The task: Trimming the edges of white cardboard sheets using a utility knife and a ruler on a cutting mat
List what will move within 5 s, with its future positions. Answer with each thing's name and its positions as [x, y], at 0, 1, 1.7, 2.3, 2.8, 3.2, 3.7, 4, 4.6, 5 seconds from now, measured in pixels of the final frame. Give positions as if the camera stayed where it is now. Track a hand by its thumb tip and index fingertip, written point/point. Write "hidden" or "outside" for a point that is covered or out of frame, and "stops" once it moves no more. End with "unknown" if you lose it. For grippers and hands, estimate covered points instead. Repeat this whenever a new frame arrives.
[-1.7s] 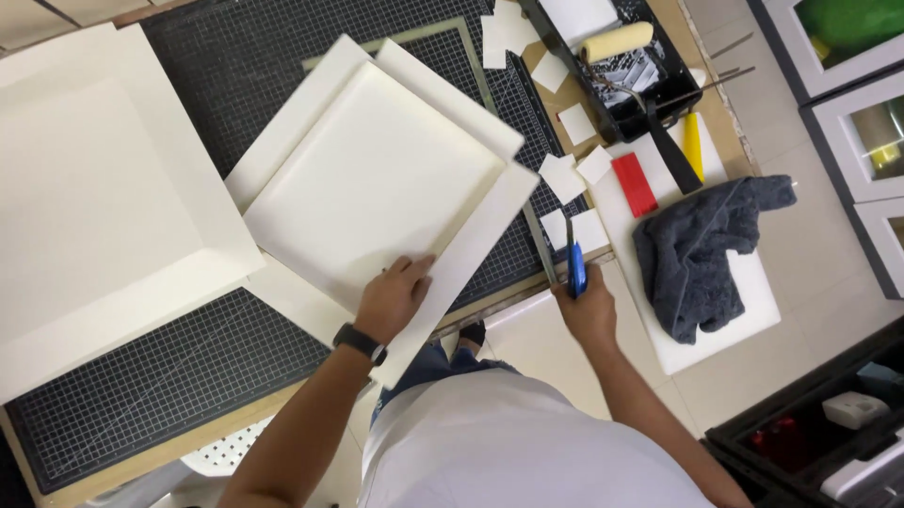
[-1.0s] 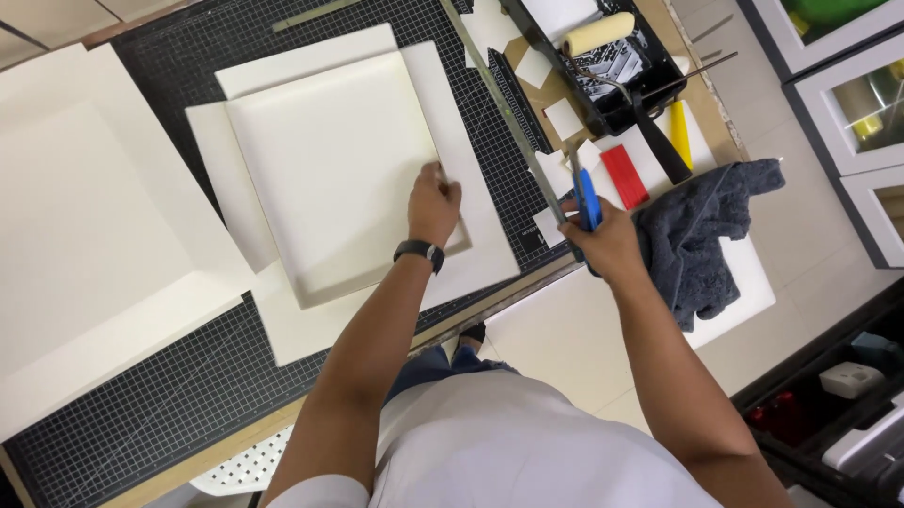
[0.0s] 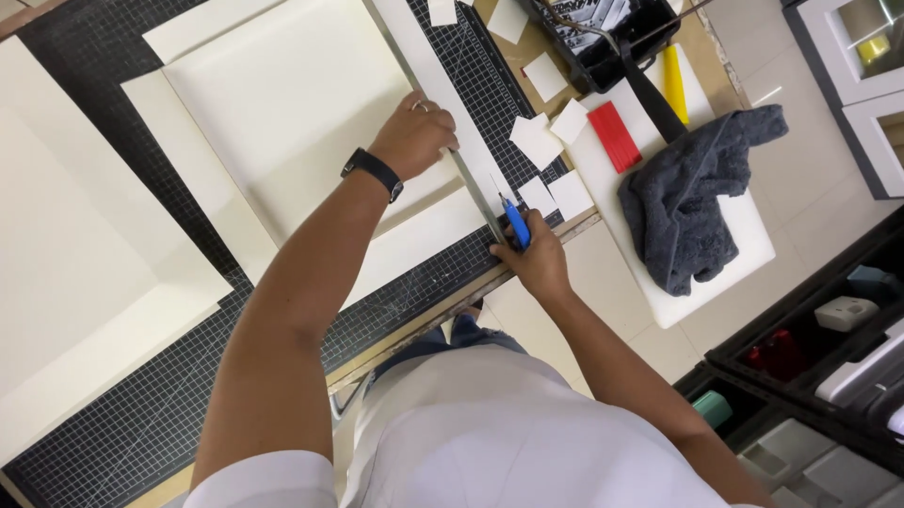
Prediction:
white cardboard tray with flaps: [304, 120] [304, 120] [304, 120] [304, 120] [304, 120] [304, 120] [309, 125] [312, 150] [346, 134] [302, 186]
L-shaped metal ruler: [431, 113] [432, 114] [430, 116] [431, 117] [435, 118] [441, 126] [445, 123] [455, 121] [310, 163] [243, 210]
blue utility knife: [516, 222] [522, 227] [490, 225] [487, 226] [530, 263] [533, 224] [539, 232] [588, 218] [449, 265] [380, 322]
left hand: [438, 148]/[455, 152] [440, 146]/[452, 152] [440, 145]/[452, 152] [441, 147]/[451, 151] [443, 146]/[452, 152] [392, 174]/[399, 152] [299, 270]/[269, 245] [309, 292]/[279, 269] [349, 244]/[323, 221] [299, 238]/[305, 221]
right hand: [493, 248]/[514, 232] [504, 250]/[517, 233] [492, 245]/[489, 208] [506, 261]/[485, 204] [524, 282]/[530, 246] [514, 249]/[537, 241] [530, 258]/[547, 233] [561, 249]/[568, 215] [417, 301]/[414, 245] [354, 350]/[351, 302]

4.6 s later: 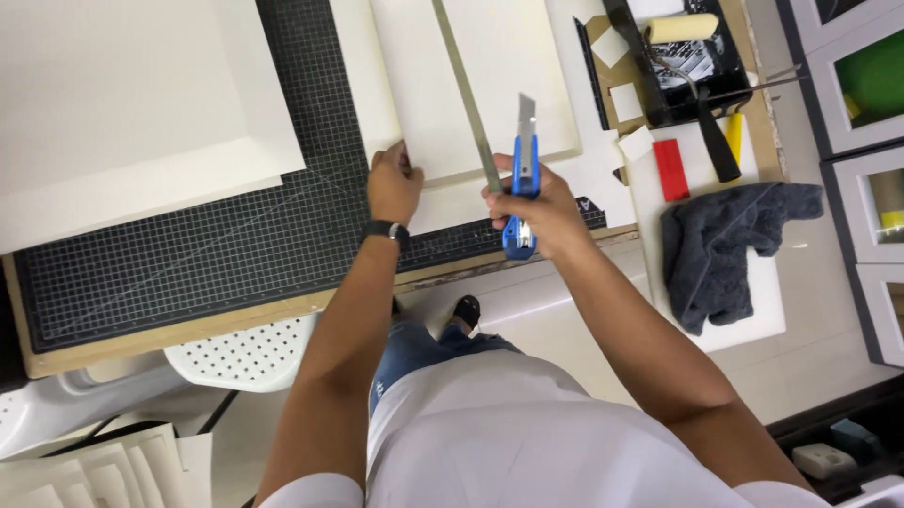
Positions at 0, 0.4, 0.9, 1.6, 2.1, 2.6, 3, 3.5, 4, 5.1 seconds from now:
white cardboard tray with flaps: [473, 56] [437, 63] stops
L-shaped metal ruler: [452, 49] [373, 76] [348, 81] [379, 94] [393, 101] [393, 109] [393, 104] [393, 106] [398, 108] [400, 111]
blue utility knife: [523, 186] [439, 222] [415, 217] [432, 205] [441, 227] [439, 234] [444, 232] [447, 236] [431, 222] [424, 218]
left hand: [418, 173]/[403, 146] [387, 141]/[392, 135] [364, 121]/[372, 114] [395, 95]/[401, 95] [399, 132]/[395, 105] [413, 177]/[394, 116] [415, 179]/[394, 115] [417, 184]/[394, 114] stops
right hand: [485, 204]/[496, 164] [409, 237]/[419, 199] [386, 240]/[394, 209] [404, 220]/[412, 186] [417, 242]/[427, 228] [420, 249]/[436, 247] [423, 247]/[437, 246] [427, 244]/[451, 241] [432, 241]/[438, 208] [428, 240]/[432, 202]

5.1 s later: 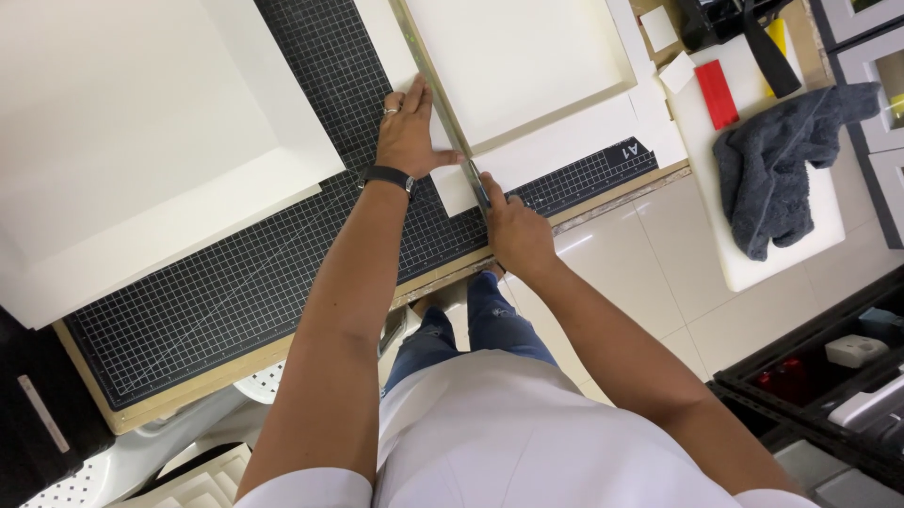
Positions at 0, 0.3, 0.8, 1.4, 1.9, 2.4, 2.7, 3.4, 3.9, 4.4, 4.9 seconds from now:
white cardboard tray with flaps: [511, 28] [511, 28] [511, 28] [511, 28] [508, 7] [461, 68] [434, 57] [422, 57] [416, 62] [407, 67] [414, 59]
L-shaped metal ruler: [431, 82] [430, 81] [428, 76] [406, 63] [436, 7] outside outside outside outside outside [621, 8]
blue utility knife: [480, 193] [479, 190] [521, 214] [490, 200] [535, 154] [670, 165] [686, 156] [726, 119] [736, 109] [682, 151] [687, 148]
left hand: [465, 159]/[425, 86] [465, 158]/[426, 86] [464, 152]/[434, 100] [465, 238]/[445, 210] [441, 172]/[467, 155] [496, 218]/[482, 213] [520, 181]/[512, 177] [613, 13]/outside outside [546, 97]/[544, 102] [556, 81]/[553, 86]
right hand: [490, 215]/[486, 174] [498, 223]/[487, 177] [505, 234]/[519, 213] [461, 223]/[478, 212] [504, 179]/[495, 141] [637, 183]/[636, 143] [653, 170]/[656, 135] [693, 135]/[691, 105] [709, 125]/[699, 101] [657, 168]/[653, 139] [657, 167]/[656, 136]

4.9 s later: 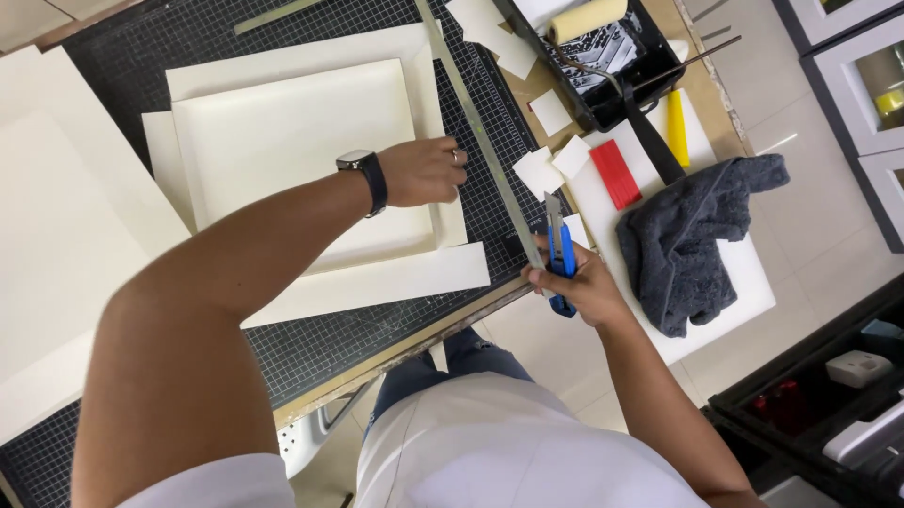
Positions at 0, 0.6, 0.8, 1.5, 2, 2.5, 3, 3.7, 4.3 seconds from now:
L-shaped metal ruler: [477, 127] [427, 158] [421, 163] [422, 170] [423, 176] [422, 176] [423, 175] [418, 162] [426, 151]
blue utility knife: [559, 257] [493, 282] [474, 290] [481, 282] [462, 271] [455, 268] [473, 321] [516, 184] [457, 88]
left hand: [436, 188]/[433, 194] [420, 243]/[423, 228] [431, 251]/[440, 244] [444, 259]/[450, 242] [451, 264]/[447, 242] [451, 264]/[448, 241] [449, 263]/[447, 241] [411, 169]/[415, 149] [388, 69]/[393, 36]
right hand: [530, 279]/[532, 243] [472, 298]/[491, 278] [460, 304]/[471, 287] [461, 304]/[477, 279] [460, 291]/[463, 260] [455, 289]/[457, 262] [471, 338]/[473, 308] [492, 207]/[511, 190] [436, 116]/[446, 84]

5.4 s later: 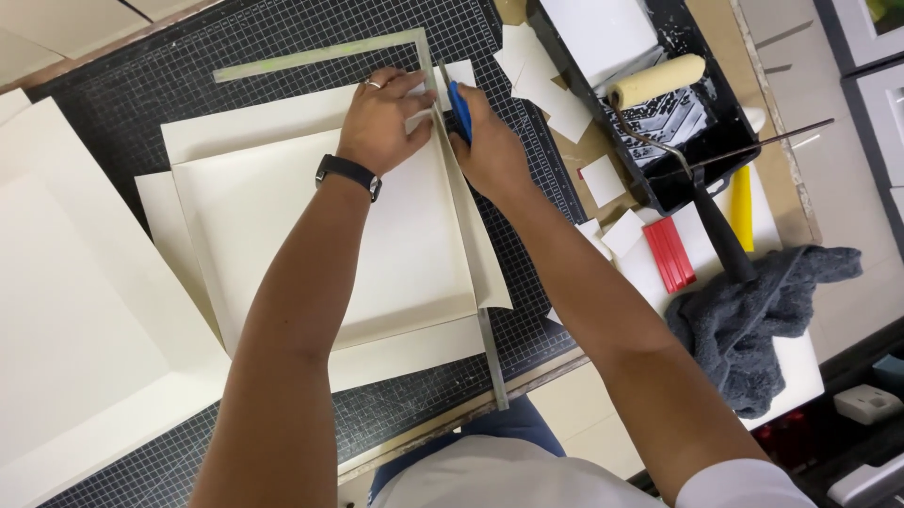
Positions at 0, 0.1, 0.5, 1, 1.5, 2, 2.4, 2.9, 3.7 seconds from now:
white cardboard tray with flaps: [325, 233] [325, 233] [325, 233] [325, 233] [325, 233] [343, 245] [372, 289] [377, 316] [416, 305]
L-shaped metal ruler: [463, 219] [462, 217] [465, 217] [464, 218] [466, 229] [499, 195] [513, 157] [520, 183] [520, 183]
blue utility knife: [459, 109] [454, 106] [442, 110] [472, 146] [523, 326] [572, 317] [582, 251] [594, 335] [594, 335]
left hand: [429, 120]/[433, 100] [429, 121]/[433, 103] [423, 118]/[430, 106] [426, 114]/[434, 99] [413, 163]/[416, 116] [393, 361]/[399, 356] [412, 409]/[414, 407] [370, 488]/[324, 507] [414, 455]/[375, 444]
right hand: [453, 135]/[461, 88] [450, 133]/[457, 86] [450, 135]/[449, 98] [479, 168]/[482, 124] [492, 333]/[528, 326] [542, 320]/[586, 308] [572, 238]/[607, 222] [421, 277]/[428, 197] [494, 270]/[485, 221]

